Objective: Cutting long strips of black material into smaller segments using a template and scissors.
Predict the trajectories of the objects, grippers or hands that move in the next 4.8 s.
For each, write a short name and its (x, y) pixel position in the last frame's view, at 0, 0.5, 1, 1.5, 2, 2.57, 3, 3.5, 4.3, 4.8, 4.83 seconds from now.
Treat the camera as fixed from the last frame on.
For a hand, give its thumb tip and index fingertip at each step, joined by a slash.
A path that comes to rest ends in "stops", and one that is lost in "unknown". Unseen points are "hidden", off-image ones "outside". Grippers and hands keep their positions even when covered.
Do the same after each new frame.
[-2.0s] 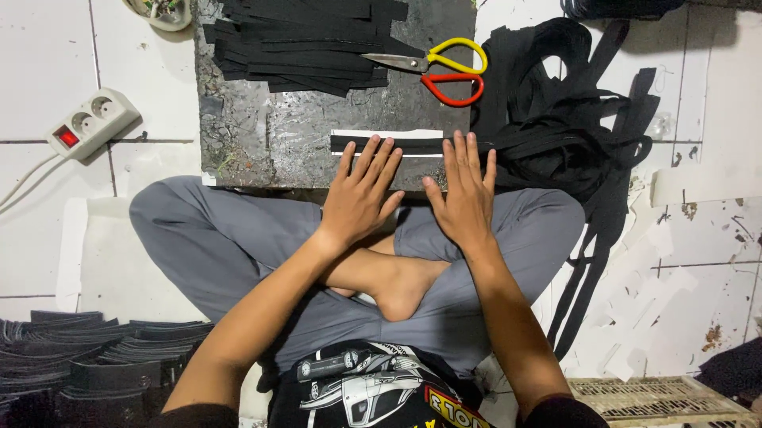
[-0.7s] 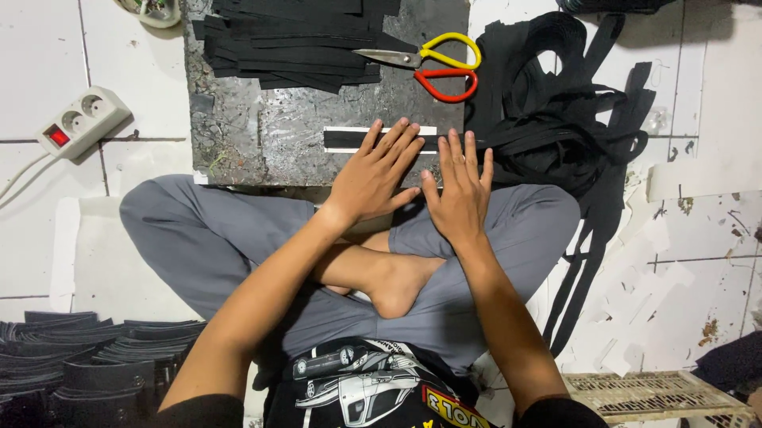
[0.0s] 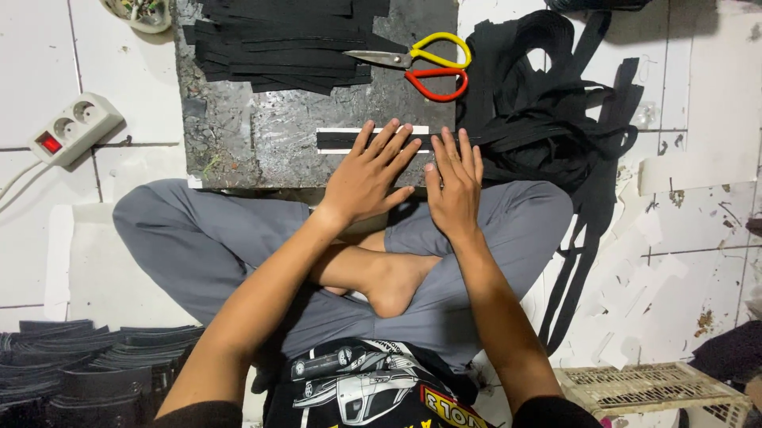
scissors with red and yellow handles: (413, 62) (412, 60) (431, 92) (451, 203) (441, 206) (436, 205) (377, 202) (339, 189) (338, 184) (332, 182) (332, 182)
long tangled black strip: (472, 140) (449, 139) (445, 138) (462, 139) (461, 140) (459, 135) (438, 142) (375, 110) (370, 108) stops
left hand: (413, 190)/(417, 139) (414, 191)/(418, 138) (412, 189)/(416, 136) (412, 189)/(417, 136) (413, 189)/(417, 137) (413, 189)/(419, 136) (349, 128)/(343, 141) (318, 136)/(318, 137) stops
right hand: (430, 166)/(435, 138) (437, 78)/(438, 34) (449, 106)/(442, 52) (438, 206)/(439, 207) (428, 199)/(431, 219) (422, 200)/(424, 210) (360, 206)/(369, 208) (327, 187)/(332, 196) (325, 180)/(334, 195) (321, 176)/(331, 193) (321, 176)/(331, 192)

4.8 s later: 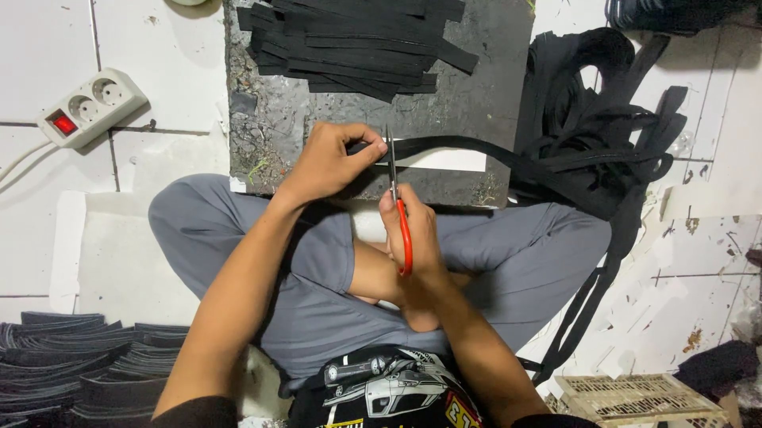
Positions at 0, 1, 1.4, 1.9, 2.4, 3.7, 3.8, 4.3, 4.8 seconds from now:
scissors with red and yellow handles: (396, 202) (461, 116) (487, 98) stops
long tangled black strip: (500, 153) (532, 177) (532, 177) (532, 177) (532, 177) (563, 221) (566, 221) (586, 210) (595, 215)
short black strip segment: hidden (356, 141) (383, 139) (358, 61) (354, 80) stops
left hand: (382, 147)/(378, 145) (373, 130)/(370, 135) (380, 137)/(382, 127) (314, 39)/(306, 20) (379, 138)/(383, 113) (402, 156)/(411, 142) (398, 166)/(407, 149) (426, 213)/(427, 171) (424, 212)/(425, 171)
right hand: (385, 195)/(387, 209) (457, 141)/(475, 112) (395, 144)/(400, 144) (407, 61)/(417, 67) (459, 156)/(473, 134) (446, 172)/(453, 155) (452, 175)/(457, 159) (474, 190)/(470, 166) (468, 204)/(484, 171)

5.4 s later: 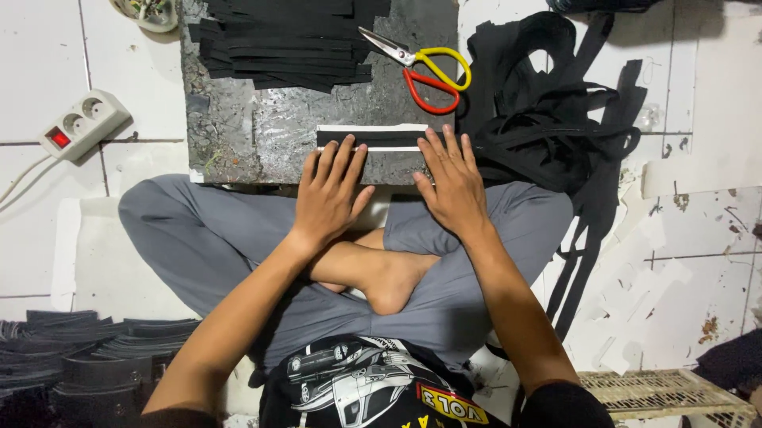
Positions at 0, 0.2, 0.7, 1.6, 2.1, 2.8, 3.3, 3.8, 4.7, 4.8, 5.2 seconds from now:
scissors with red and yellow handles: (416, 64) (416, 64) (416, 64) (416, 64) (416, 64) (416, 64) (432, 76) (438, 205) (434, 202) (432, 200) (420, 201)
long tangled black strip: (480, 140) (477, 138) (478, 134) (491, 133) (485, 130) (505, 131) (447, 135) (474, 138) (468, 140) (467, 139) (455, 125)
left hand: (371, 187)/(361, 143) (393, 187)/(386, 139) (414, 185)/(407, 133) (416, 188)/(410, 134) (416, 188)/(409, 134) (416, 190)/(412, 136) (415, 193)/(412, 137) (413, 192)/(411, 136) (414, 192)/(411, 138) (414, 191)/(411, 137) (389, 155)/(385, 108)
right hand: (416, 174)/(421, 139) (416, 175)/(421, 139) (419, 171)/(429, 137) (430, 164)/(435, 135) (430, 164)/(434, 134) (450, 102)/(446, 83) (450, 105)/(441, 61) (423, 212)/(422, 207) (419, 200)/(418, 211) (418, 201)/(418, 211) (402, 208)/(405, 208)

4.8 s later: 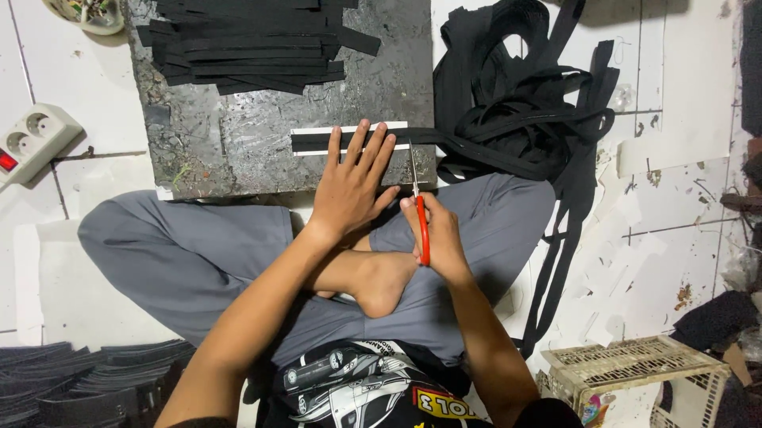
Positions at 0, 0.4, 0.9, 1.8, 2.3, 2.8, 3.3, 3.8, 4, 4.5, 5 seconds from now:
scissors with red and yellow handles: (418, 199) (406, 201) (346, 200) (336, 185) (334, 183) (330, 186) (393, 110) (418, 72) stops
long tangled black strip: (450, 140) (440, 135) (385, 146) (358, 139) (360, 141) (394, 139) stops
short black strip segment: hidden hidden hidden hidden hidden (261, 153) (259, 152) (263, 147) (266, 143) (287, 66) (265, 66)
left hand: (398, 190)/(391, 135) (370, 156)/(362, 108) (309, 126)/(306, 132) (305, 135)/(306, 135) (308, 138)/(308, 138) (301, 130)/(302, 130) (300, 128)/(302, 129) (306, 129)/(304, 126) (305, 122)/(301, 112) (218, 67)/(215, 64) (138, 47)/(119, 28)
right hand: (403, 201)/(403, 209) (388, 209)/(391, 207) (333, 209)/(332, 206) (320, 188)/(321, 190) (316, 185)/(321, 189) (309, 189)/(317, 197) (370, 125)/(391, 102) (336, 112)/(343, 107) (313, 119)/(319, 122) (336, 49)/(342, 59) (350, 69)/(353, 50)

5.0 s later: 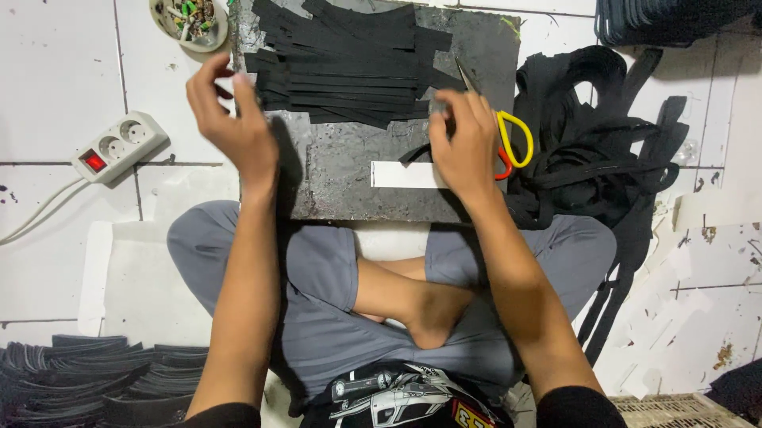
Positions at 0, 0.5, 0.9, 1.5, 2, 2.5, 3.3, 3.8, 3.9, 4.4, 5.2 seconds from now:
long tangled black strip: (524, 200) (531, 220) (567, 224) (617, 213) (608, 210) (591, 197) (580, 203) (579, 204) (581, 203) (588, 201) (576, 199)
left hand: (251, 76)/(239, 59) (407, 191)/(412, 166) (398, 199)/(401, 177) (389, 198)/(390, 184) (451, 223)/(455, 184) stops
right hand: (437, 113)/(443, 95) (443, 189)/(437, 170) (480, 203)/(477, 183) (519, 192)/(520, 177) (520, 197)/(513, 182) (525, 187)/(520, 168) (508, 197)/(509, 184) (549, 185)/(540, 156) (540, 196)/(536, 161) (479, 214)/(493, 184) (480, 207)/(495, 182)

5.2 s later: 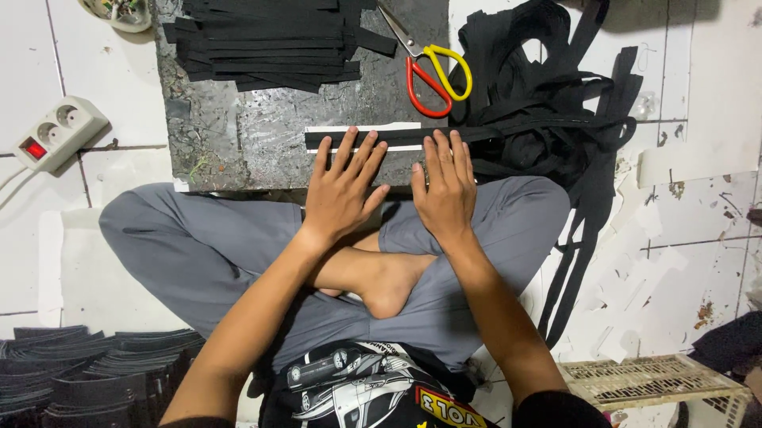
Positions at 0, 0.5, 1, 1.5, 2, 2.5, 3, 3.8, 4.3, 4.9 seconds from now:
scissors with red and yellow handles: (420, 57) (420, 57) (420, 57) (430, 59) (451, 109) (436, 206) (428, 199) (359, 200) (312, 183) (309, 180)
long tangled black strip: (470, 134) (471, 135) (478, 134) (497, 130) (518, 122) (474, 135) (472, 138) (444, 131) (429, 126) (430, 126)
left hand: (388, 187)/(383, 142) (389, 188)/(383, 142) (415, 182)/(412, 137) (419, 189)/(412, 137) (417, 185)/(413, 137) (416, 184)/(411, 138) (415, 184)/(410, 137) (340, 126)/(339, 129) (325, 142)/(325, 142) (325, 143)/(326, 143)
right hand: (417, 167)/(428, 139) (418, 168)/(432, 136) (418, 167)/(431, 137) (434, 89)/(439, 55) (432, 120)/(446, 110) (424, 207)/(423, 219) (414, 199)/(416, 210) (360, 212)/(363, 206) (346, 202)/(339, 198) (345, 195)/(339, 192)

